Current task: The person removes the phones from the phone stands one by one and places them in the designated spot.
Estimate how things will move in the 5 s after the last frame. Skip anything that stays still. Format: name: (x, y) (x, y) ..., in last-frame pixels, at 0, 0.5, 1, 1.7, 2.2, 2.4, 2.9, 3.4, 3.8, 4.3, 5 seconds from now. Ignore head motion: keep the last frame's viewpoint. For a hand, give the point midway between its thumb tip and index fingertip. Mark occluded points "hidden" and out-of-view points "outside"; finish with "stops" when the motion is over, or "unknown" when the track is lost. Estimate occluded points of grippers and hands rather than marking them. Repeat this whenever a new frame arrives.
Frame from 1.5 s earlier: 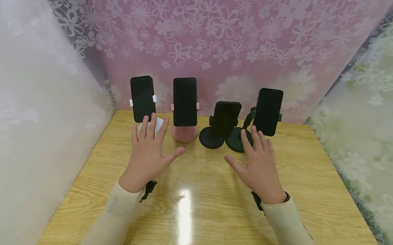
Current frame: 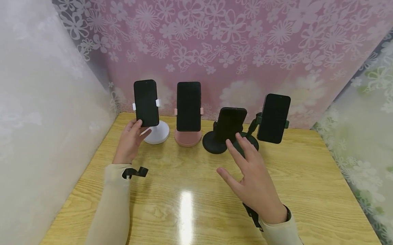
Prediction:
black smartphone: (146, 103) (147, 103) (147, 103) (147, 105) (147, 107) (147, 106) (155, 118) (207, 152) (228, 166) (227, 168) (224, 166)
white phone stand: (155, 129) (155, 129) (155, 129) (154, 133) (154, 136) (154, 136) (160, 151) (203, 190) (214, 199) (206, 188) (203, 185)
left hand: (147, 118) (147, 118) (148, 119) (153, 121) (156, 122) (156, 121) (159, 137) (204, 173) (223, 185) (218, 160) (214, 169)
right hand: (226, 155) (225, 156) (223, 160) (220, 164) (225, 161) (228, 159) (229, 161) (239, 162) (243, 171) (246, 176) (242, 173)

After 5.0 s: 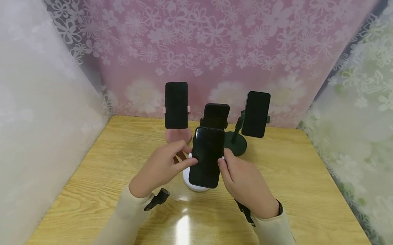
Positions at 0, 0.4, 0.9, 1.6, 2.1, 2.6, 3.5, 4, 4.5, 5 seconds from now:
black smartphone: (207, 157) (205, 155) (205, 144) (205, 142) (206, 144) stops
white phone stand: (187, 176) (186, 179) (187, 169) (188, 167) (188, 168) (188, 169) (187, 170) (187, 169) (187, 171) (187, 172)
left hand: (198, 160) (194, 158) (199, 143) (198, 142) (200, 145) (198, 149) (196, 148) (195, 145) (197, 148) (197, 150)
right hand: (225, 163) (221, 162) (218, 149) (218, 145) (219, 150) (220, 150) (222, 153) (220, 149) (222, 152) (219, 147)

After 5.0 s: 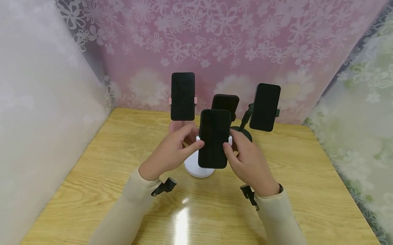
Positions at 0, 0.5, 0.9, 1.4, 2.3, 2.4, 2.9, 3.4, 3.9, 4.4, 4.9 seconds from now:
black smartphone: (214, 139) (212, 141) (210, 148) (208, 153) (207, 157) (208, 158) (208, 161) (208, 161) (209, 162) (211, 165) (213, 166)
left hand: (206, 142) (206, 142) (206, 141) (207, 141) (206, 141) (205, 142) (205, 146) (205, 146) (203, 148) (206, 151) (206, 152)
right hand: (228, 140) (224, 119) (212, 110) (208, 118) (206, 117) (206, 118) (207, 120) (205, 121) (205, 120) (207, 122) (207, 124)

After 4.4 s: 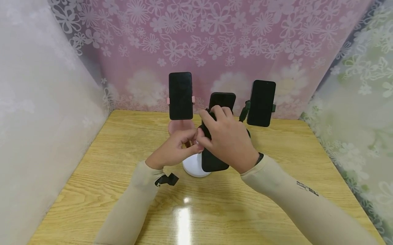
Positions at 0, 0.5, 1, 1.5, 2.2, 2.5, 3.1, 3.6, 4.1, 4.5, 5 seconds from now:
black smartphone: (211, 161) (212, 162) (212, 163) (213, 163) (215, 167) (215, 167) (212, 166) (208, 167) (206, 166) (208, 167) (217, 169)
right hand: (205, 120) (205, 122) (204, 123) (203, 124) (203, 127) (203, 127) (203, 126) (201, 127) (200, 128) (204, 135) (217, 149)

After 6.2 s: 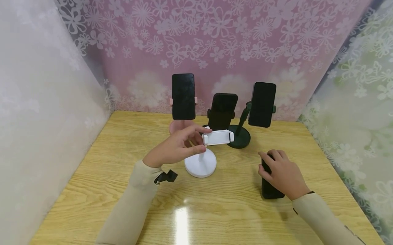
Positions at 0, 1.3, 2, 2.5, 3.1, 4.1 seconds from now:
white phone stand: (202, 157) (201, 157) (202, 157) (202, 157) (204, 159) (208, 163)
right hand: (263, 159) (260, 165) (258, 166) (244, 150) (249, 125) (244, 125)

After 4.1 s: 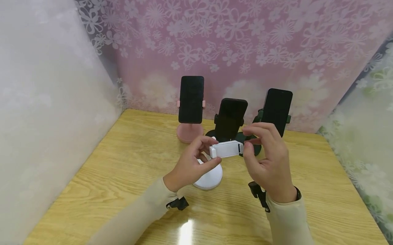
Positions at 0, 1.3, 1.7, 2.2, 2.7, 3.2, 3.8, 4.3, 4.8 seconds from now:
white phone stand: (209, 171) (163, 171) (147, 153) (154, 133) (155, 125) (156, 119) (166, 112) stops
left hand: (222, 151) (159, 137) (132, 122) (135, 111) (137, 102) (140, 97) (145, 95) (181, 112) (175, 104)
right hand: (249, 136) (259, 135) (256, 134) (263, 131) (259, 131) (258, 128) (260, 131) (265, 127) (258, 130)

